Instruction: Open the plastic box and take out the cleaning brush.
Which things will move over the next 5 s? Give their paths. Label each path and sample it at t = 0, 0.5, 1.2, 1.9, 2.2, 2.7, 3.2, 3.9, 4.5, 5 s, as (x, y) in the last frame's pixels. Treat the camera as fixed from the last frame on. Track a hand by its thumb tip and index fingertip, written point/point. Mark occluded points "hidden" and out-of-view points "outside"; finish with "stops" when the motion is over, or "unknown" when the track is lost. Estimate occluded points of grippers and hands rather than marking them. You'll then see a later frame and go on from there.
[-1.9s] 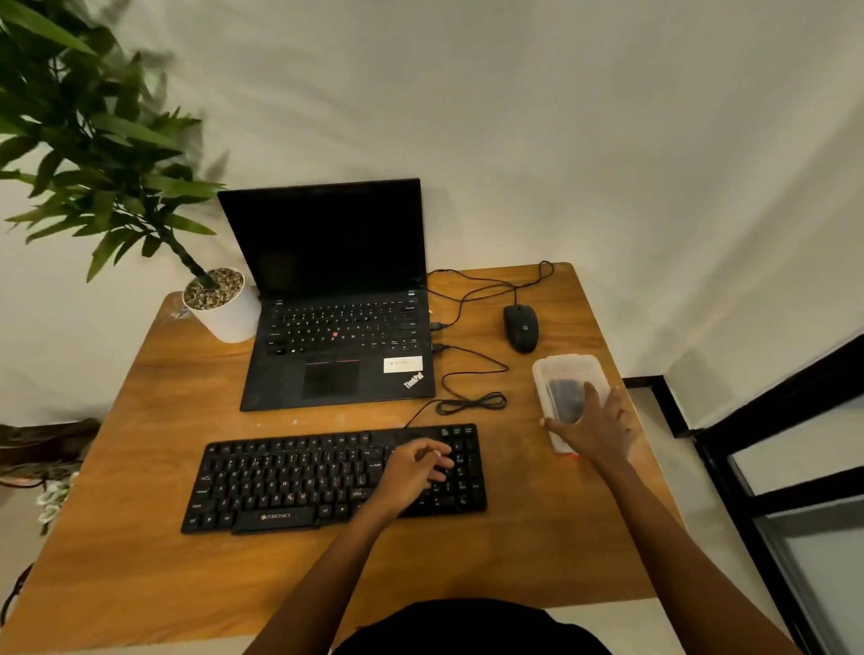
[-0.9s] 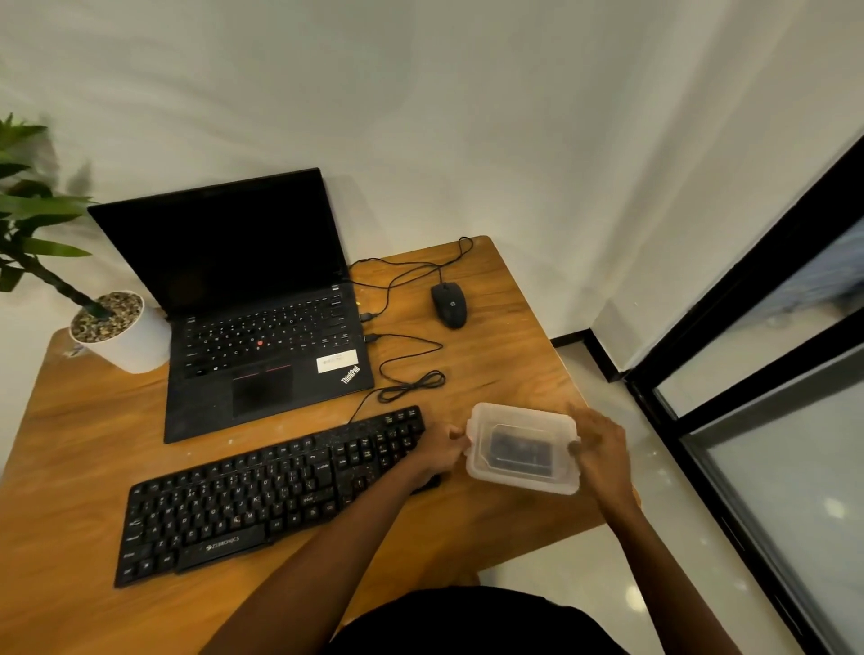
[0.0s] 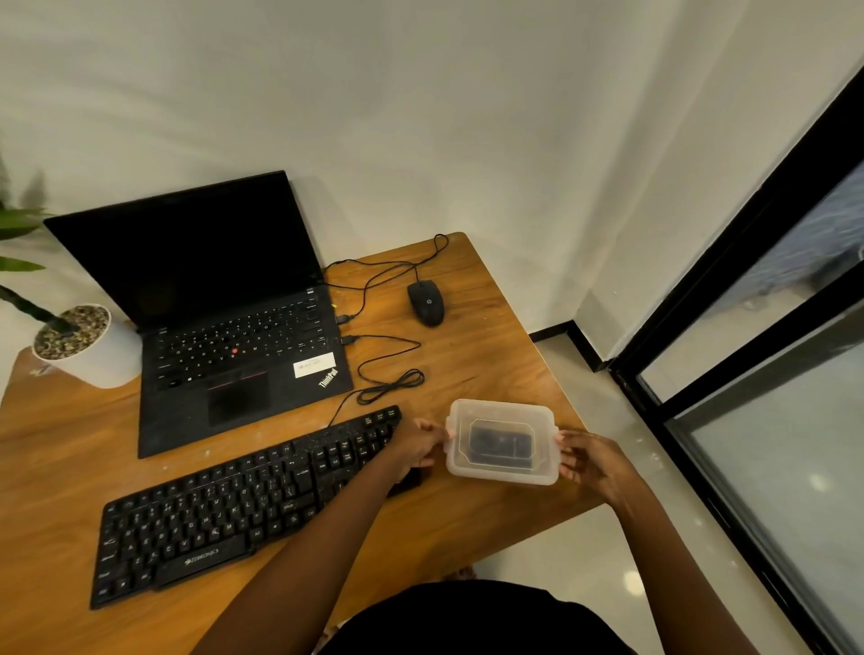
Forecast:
clear plastic box with red latches: (502, 444) (504, 442) (501, 451) (501, 451) (501, 451) (505, 422) (488, 351) (491, 361) (490, 359) (497, 356)
clear plastic lid: (502, 440) (500, 437) (497, 368) (489, 309) (495, 315) (495, 315) (495, 315) (495, 315) hidden hidden
black cleaning brush: (501, 446) (500, 447) (500, 447) (500, 447) (500, 447) (504, 423) (488, 352) (492, 363) (480, 365) (469, 338)
left hand: (453, 432)/(446, 431) (456, 427)/(451, 426) (438, 362)/(439, 392) (448, 359)/(437, 346) (441, 372)/(437, 366) (447, 405)/(448, 418) (448, 354)/(443, 353) (452, 370)/(448, 370) (449, 368)/(445, 362) (438, 358)/(440, 352)
right hand: (552, 439)/(554, 436) (554, 432)/(560, 438) (562, 372)/(563, 369) (536, 356)/(528, 354) (539, 355)/(536, 358) (543, 399)/(545, 397) (519, 326)/(519, 335) (522, 335)/(519, 338) (489, 364)/(477, 346) (471, 356)/(467, 322)

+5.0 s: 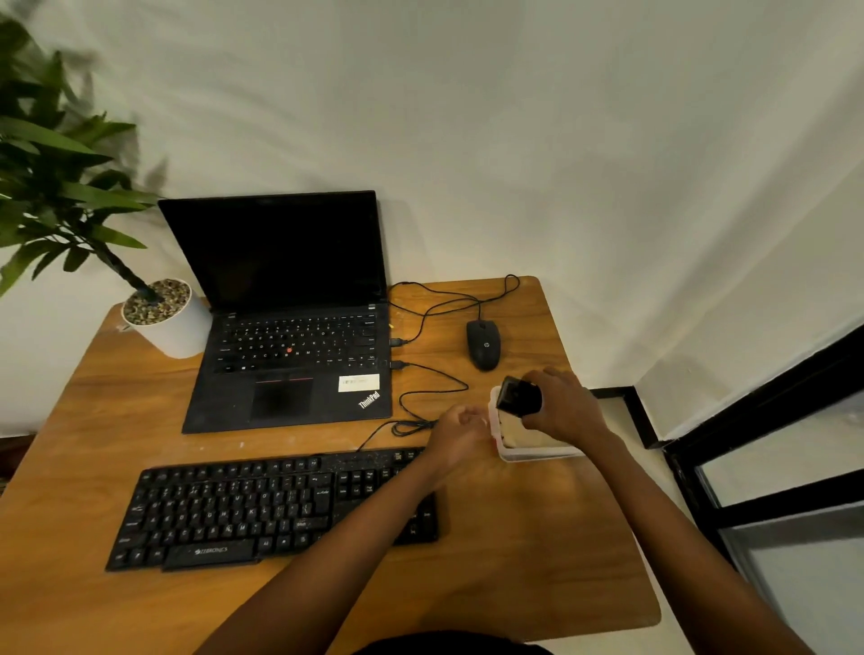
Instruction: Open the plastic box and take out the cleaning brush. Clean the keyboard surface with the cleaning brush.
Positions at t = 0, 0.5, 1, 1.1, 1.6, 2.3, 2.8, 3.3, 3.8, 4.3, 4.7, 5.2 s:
black cleaning brush: (520, 397) (382, 439) (279, 486) (276, 487) (281, 486) (296, 481) (270, 488) (159, 448) (134, 454) (168, 456) (140, 462) (147, 437)
left hand: (483, 416)/(486, 407) (366, 443)/(381, 422) (250, 477)/(266, 454) (249, 478)/(259, 456) (255, 484)/(271, 462) (245, 462)/(265, 460) (222, 491)/(242, 493) (117, 539)/(116, 483) (126, 491)/(140, 484) (132, 491)/(139, 491) stops
right hand: (519, 419)/(522, 381) (353, 479)/(384, 418) (275, 482)/(274, 453) (276, 483)/(270, 453) (274, 482)/(271, 461) (291, 478)/(306, 445) (257, 492)/(273, 487) (144, 440)/(152, 446) (108, 445)/(132, 449) (147, 448)/(164, 454) (122, 453)/(143, 454) (123, 446)/(146, 426)

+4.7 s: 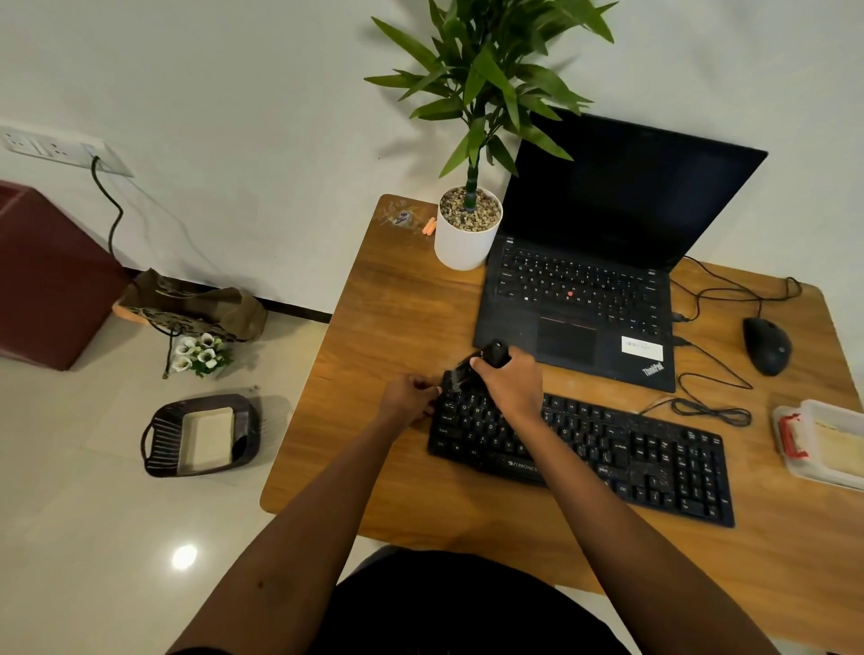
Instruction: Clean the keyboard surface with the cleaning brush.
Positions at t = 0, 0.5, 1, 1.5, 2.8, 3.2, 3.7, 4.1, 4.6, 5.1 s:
black cleaning brush: (475, 367) (496, 348) (529, 377) (527, 376) (512, 372) (566, 390) (551, 377) (588, 394) (593, 379) (612, 401)
left hand: (438, 386)/(433, 387) (438, 386)/(435, 387) (438, 388)/(435, 385) (437, 387)/(436, 384) (437, 387)/(437, 386) (437, 388)/(435, 388) (472, 388)/(456, 354) (527, 447)/(515, 373) (536, 420)/(517, 379) (542, 417)/(528, 381)
right hand: (473, 356)/(486, 362) (487, 351)/(499, 338) (529, 395)/(526, 374) (529, 393)/(524, 371) (513, 387)/(510, 365) (570, 407)/(564, 384) (553, 390)/(550, 366) (590, 411)/(588, 388) (595, 394)/(591, 371) (615, 418)/(610, 394)

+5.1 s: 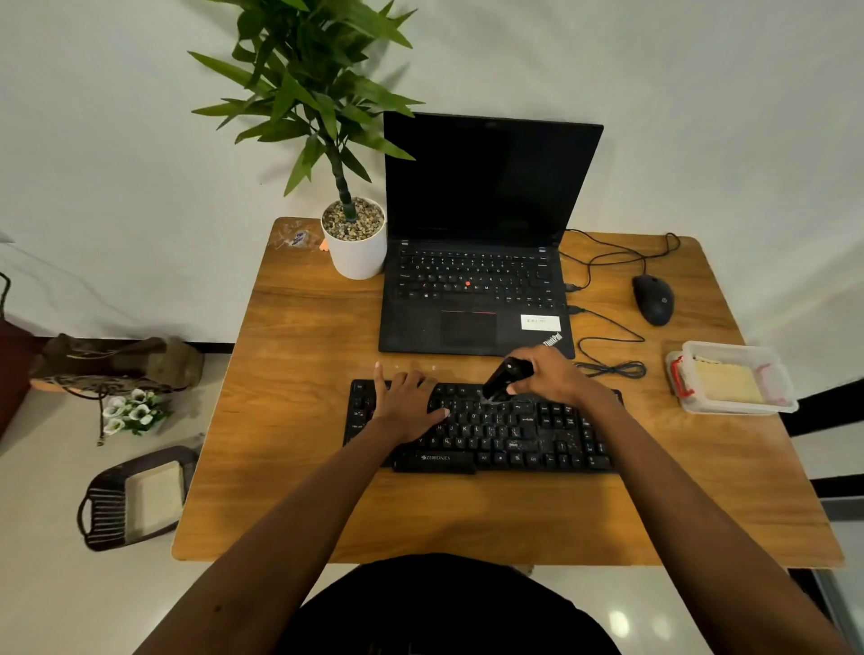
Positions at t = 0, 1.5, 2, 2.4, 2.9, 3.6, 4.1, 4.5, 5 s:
black cleaning brush: (506, 377) (545, 372) (565, 377) (566, 377) (576, 377) (556, 373) (569, 372) (594, 368) (607, 372)
left hand: (448, 405)/(434, 373) (465, 396)/(452, 376) (483, 396)/(471, 376) (485, 398)/(473, 376) (485, 399)/(473, 377) (504, 402)/(492, 376) (514, 403)/(504, 375) (528, 405)/(516, 376) (533, 408)/(522, 378)
right hand: (510, 392)/(505, 371) (548, 385)/(547, 368) (561, 377)/(571, 368) (558, 369)/(572, 372) (568, 368)/(584, 371) (551, 368)/(562, 369) (565, 367)/(575, 368) (590, 364)/(603, 363) (603, 378)/(611, 364)

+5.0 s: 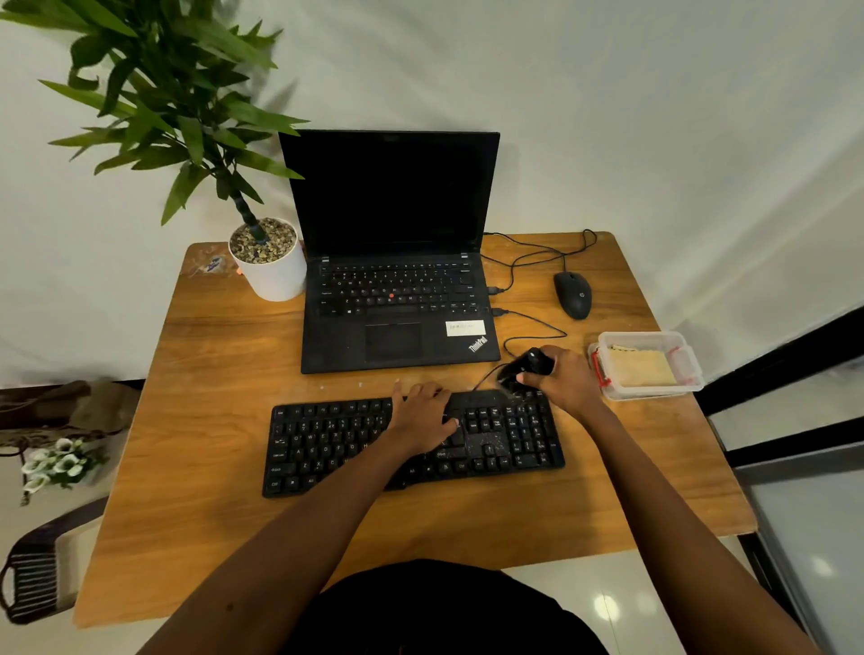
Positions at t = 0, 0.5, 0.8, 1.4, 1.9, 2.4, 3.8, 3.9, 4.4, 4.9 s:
black cleaning brush: (524, 371) (537, 376) (543, 385) (533, 375) (517, 370) (537, 372) (555, 372) (558, 363) (528, 376) (527, 371)
left hand: (457, 415)/(447, 385) (468, 419)/(458, 386) (473, 419)/(464, 385) (473, 426)/(463, 387) (475, 427)/(462, 386) (475, 425)/(464, 385) (480, 444)/(466, 385) stops
right hand: (519, 378)/(527, 364) (542, 392)/(536, 373) (552, 402)/(541, 380) (543, 387)/(532, 368) (524, 387)/(521, 371) (534, 369)/(548, 343) (550, 369)/(564, 353) (557, 362)/(572, 347) (523, 369)/(536, 353) (522, 369)/(536, 350)

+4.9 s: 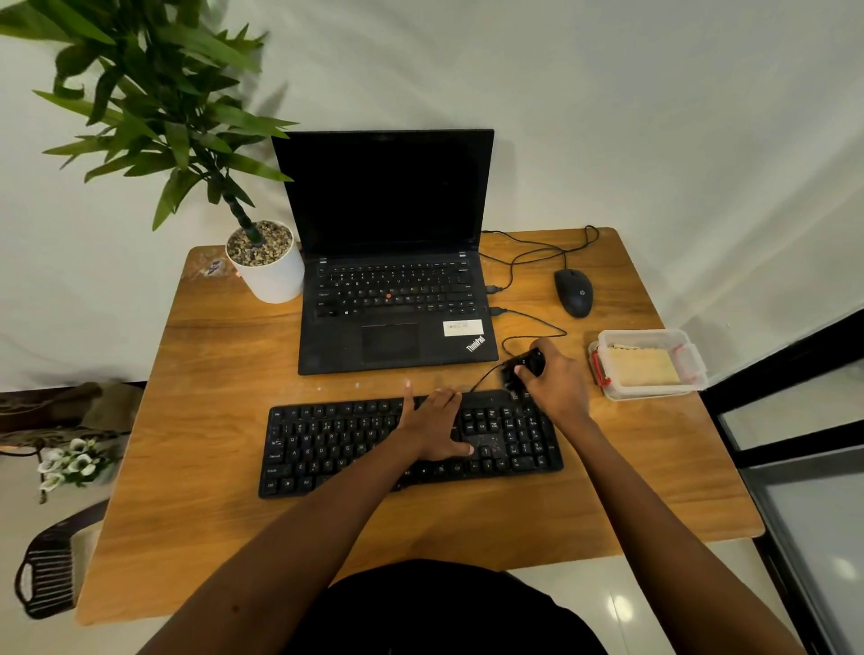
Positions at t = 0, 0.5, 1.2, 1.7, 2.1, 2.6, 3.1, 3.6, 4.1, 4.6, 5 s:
black cleaning brush: (522, 371) (512, 374) (528, 376) (445, 381) (383, 383) (293, 387) (241, 395) (260, 396) (365, 382) (487, 381) (556, 371)
left hand: (474, 446)/(458, 385) (472, 444)/(456, 385) (351, 403)/(342, 375) (272, 417)/(265, 407) (264, 447)/(269, 443) (267, 447)/(272, 440) (265, 448)/(268, 443) (262, 449)/(266, 443) (288, 409)/(285, 388) (373, 412)/(368, 390) (371, 409)/(368, 388)
right hand: (517, 369)/(531, 350) (509, 374)/(519, 355) (526, 375)/(541, 358) (439, 381)/(454, 357) (378, 384)/(395, 364) (284, 390)/(298, 366) (236, 399)/(242, 371) (266, 400)/(254, 380) (370, 386)/(359, 367) (493, 389)/(482, 367) (563, 373)/(559, 350)

